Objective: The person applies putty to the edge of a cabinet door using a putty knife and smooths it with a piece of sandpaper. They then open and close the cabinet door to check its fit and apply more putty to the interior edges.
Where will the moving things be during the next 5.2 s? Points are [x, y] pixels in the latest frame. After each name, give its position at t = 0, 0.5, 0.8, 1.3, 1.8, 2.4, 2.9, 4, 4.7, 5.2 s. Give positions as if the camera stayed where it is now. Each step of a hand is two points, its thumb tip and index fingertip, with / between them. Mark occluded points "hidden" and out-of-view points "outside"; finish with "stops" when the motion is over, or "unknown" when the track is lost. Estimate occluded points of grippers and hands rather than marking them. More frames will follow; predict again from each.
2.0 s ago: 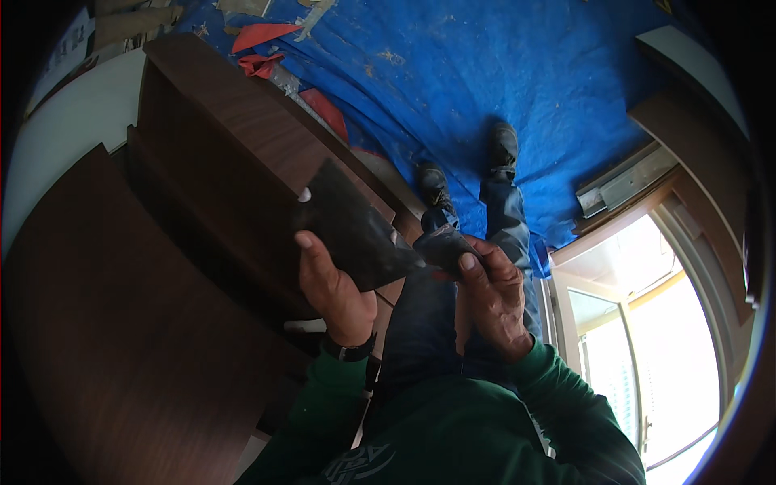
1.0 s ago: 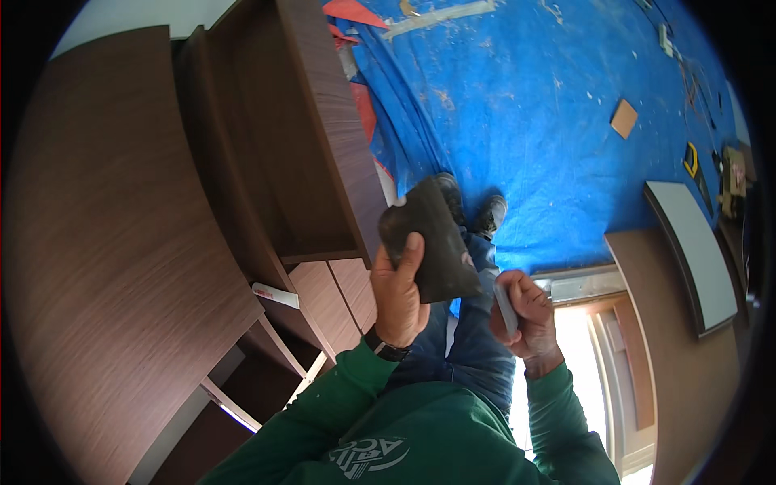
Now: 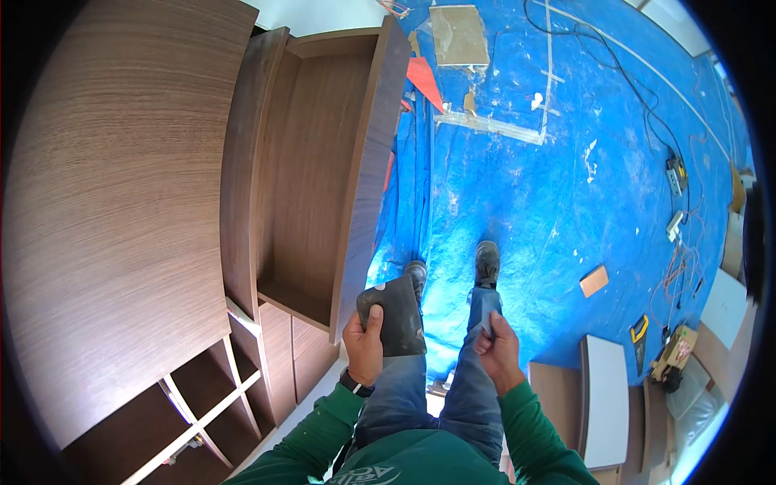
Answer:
large metal scraper plate: [394, 315] [420, 295] [386, 277] [385, 241] [394, 258] [405, 277] [404, 296] [366, 279] [361, 331] [288, 387]
small gray putty knife: [489, 320] [508, 285] [470, 185] [449, 138] [455, 131] [451, 139] [451, 139] [437, 140] hidden hidden
wooden drawer: [327, 176] [327, 176] [335, 198] [335, 195] [326, 188] [331, 200] [325, 215] [302, 202] [278, 211] [278, 211]
left hand: [377, 311]/[383, 303] [413, 296]/[402, 297] [393, 265]/[385, 280] [390, 247]/[381, 256] [388, 258]/[370, 257] [413, 280]/[401, 285] [410, 301]/[401, 304] [369, 284]/[362, 277] [352, 339]/[358, 335] [281, 404]/[280, 395]
right hand: [496, 314]/[490, 320] [510, 285]/[511, 284] [468, 184]/[467, 181] [449, 140]/[450, 133] [457, 128]/[454, 116] [448, 141]/[446, 129] [447, 141]/[448, 132] [434, 145]/[435, 135] [410, 160]/[410, 154] [410, 162]/[408, 152]

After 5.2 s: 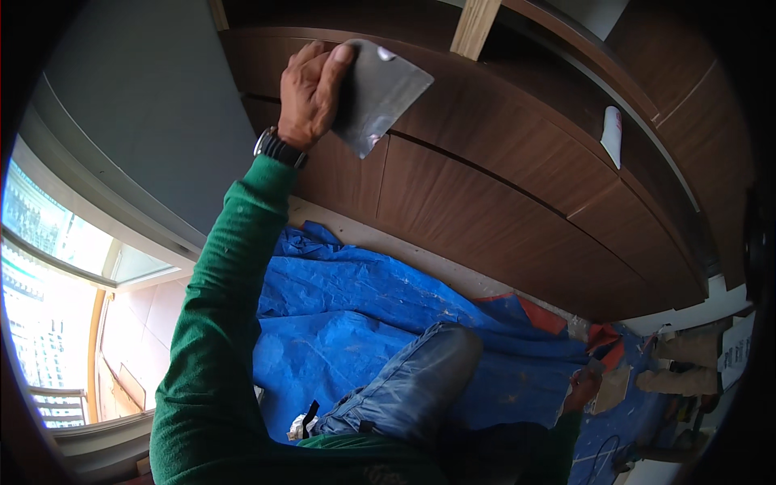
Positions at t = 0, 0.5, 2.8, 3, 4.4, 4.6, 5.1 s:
large metal scraper plate: [378, 95] [386, 53] hidden [251, 14] [254, 12] [238, 9] [223, 17]
small gray putty knife: hidden [583, 364] [542, 346] [539, 347] [547, 357] [541, 353] [541, 348]
left hand: [348, 50]/[350, 63] [371, 7]/[362, 35] unknown
right hand: [592, 369]/[595, 365] [581, 362]/[587, 357] [541, 354]/[544, 352] [538, 357]/[542, 354] [545, 367]/[549, 361] [540, 365]/[544, 359] [541, 356]/[545, 348]

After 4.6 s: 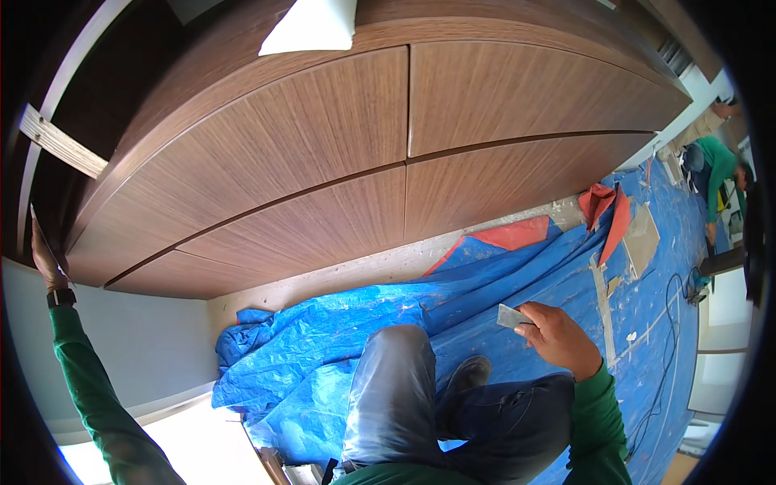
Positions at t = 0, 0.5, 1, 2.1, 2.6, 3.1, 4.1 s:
large metal scraper plate: [47, 242] [48, 252] [51, 246] [88, 229] [84, 196] [90, 215] [81, 195]
small gray putty knife: [514, 318] [510, 314] [426, 263] [365, 241] [290, 263] [224, 278] [202, 298]
left hand: [33, 219]/[36, 204] [33, 224]/[36, 210] [35, 219]/[35, 203] [39, 189]/[65, 184] [38, 188]/[67, 183] [36, 190]/[64, 182] [41, 186]/[72, 196]
right hand: [519, 333]/[522, 321] [514, 324]/[514, 311] [432, 258]/[423, 209] [375, 233]/[365, 168] [298, 256]/[270, 200] [234, 273]/[195, 232] [205, 291]/[174, 246]

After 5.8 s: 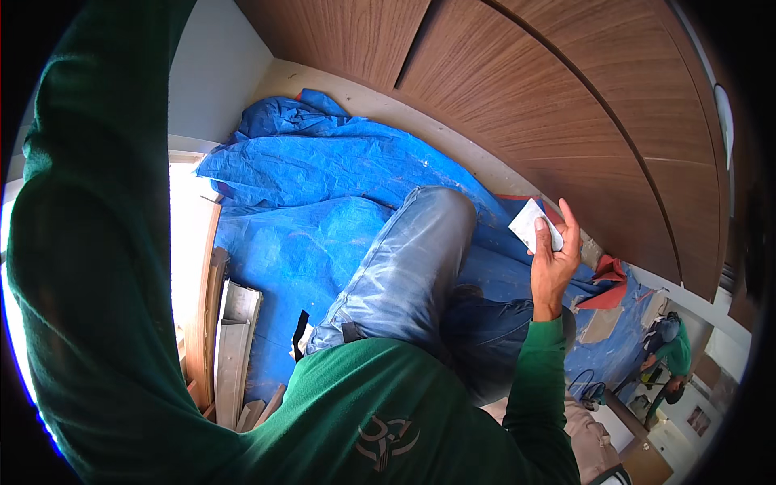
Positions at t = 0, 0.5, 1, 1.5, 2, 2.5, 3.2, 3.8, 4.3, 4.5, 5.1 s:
large metal scraper plate: hidden hidden hidden outside [700, 249] [713, 232] [700, 220] [709, 244] [705, 235] [699, 226] [642, 242]
small gray putty knife: [535, 228] [550, 251] [606, 311] [602, 310] [604, 288] [607, 273] [648, 261] [642, 251] [617, 301] [608, 316] [625, 354]
wooden cabinet door: [618, 200] [618, 200] [618, 200] [618, 200] [618, 200] [618, 200] [632, 215] [630, 212] [630, 243] [631, 257] [640, 282]
right hand: [542, 222]/[561, 200] [558, 246]/[573, 234] [605, 313]/[630, 303] [610, 313]/[620, 298] [611, 286]/[620, 275] [609, 270]/[624, 259] [641, 257]/[670, 246] [635, 250]/[660, 236] [608, 303]/[637, 285] [599, 317]/[631, 298] [628, 354]/[635, 343]

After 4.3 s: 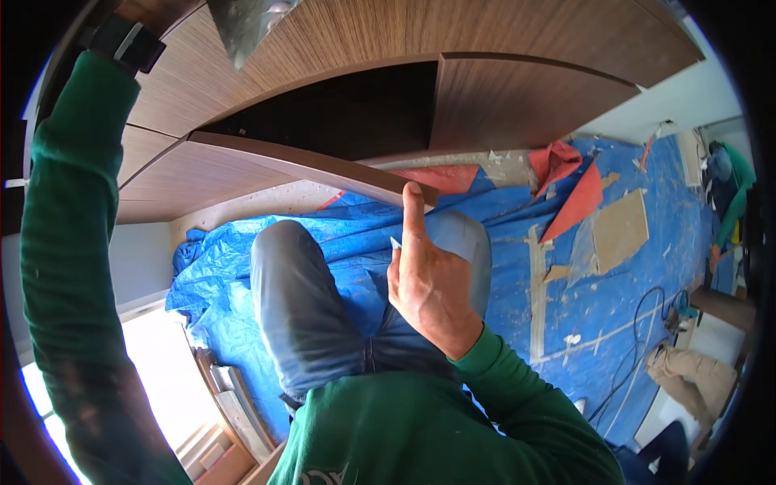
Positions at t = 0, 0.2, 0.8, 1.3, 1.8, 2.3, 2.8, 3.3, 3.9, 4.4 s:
large metal scraper plate: [249, 24] [254, 33] [243, 181] [249, 247] [266, 265] [281, 286] [239, 249] [240, 261] [235, 264] [231, 269]
small gray putty knife: [395, 245] [380, 281] [481, 329] [517, 322] [409, 329] [356, 318] [460, 293] [437, 259] [429, 291] [403, 203]
wooden cabinet door: [309, 167] [309, 185] [302, 199] stops
right hand: [404, 252]/[416, 189] [390, 286]/[405, 224] [486, 328]/[507, 293] [511, 325]/[535, 307] [426, 351]/[402, 349] [377, 355]/[349, 345] [459, 321]/[434, 307] [440, 297]/[418, 276] [445, 307]/[440, 297] [393, 217]/[378, 158]

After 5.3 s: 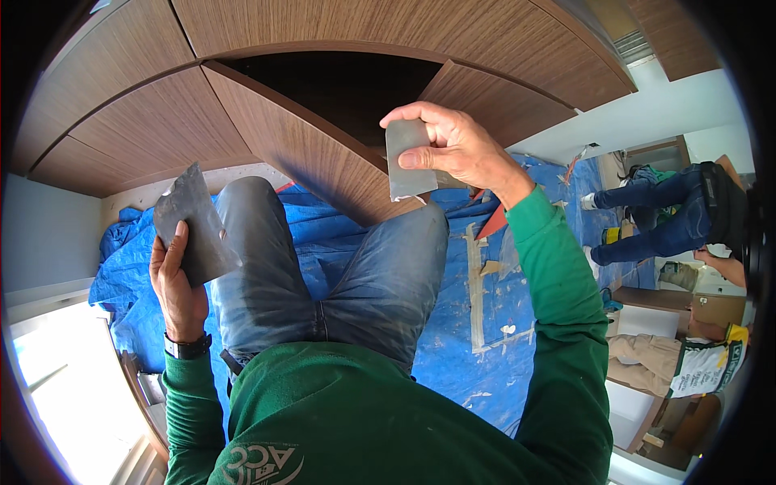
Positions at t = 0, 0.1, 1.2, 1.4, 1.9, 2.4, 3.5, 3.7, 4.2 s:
large metal scraper plate: [197, 227] [196, 227] [194, 232] [194, 230] [199, 225] [201, 223] [240, 200] [230, 201] [300, 259]
small gray putty knife: [410, 159] [412, 165] [406, 172] [404, 161] [414, 157] [412, 174] [361, 230] [352, 240] hidden
right hand: [400, 166]/[386, 129] [400, 173]/[384, 136] [396, 178]/[380, 140] [395, 164]/[383, 127] [405, 164]/[391, 126] [403, 175]/[392, 137] [344, 253]/[328, 237] [363, 244]/[360, 217] [344, 249]/[333, 247]

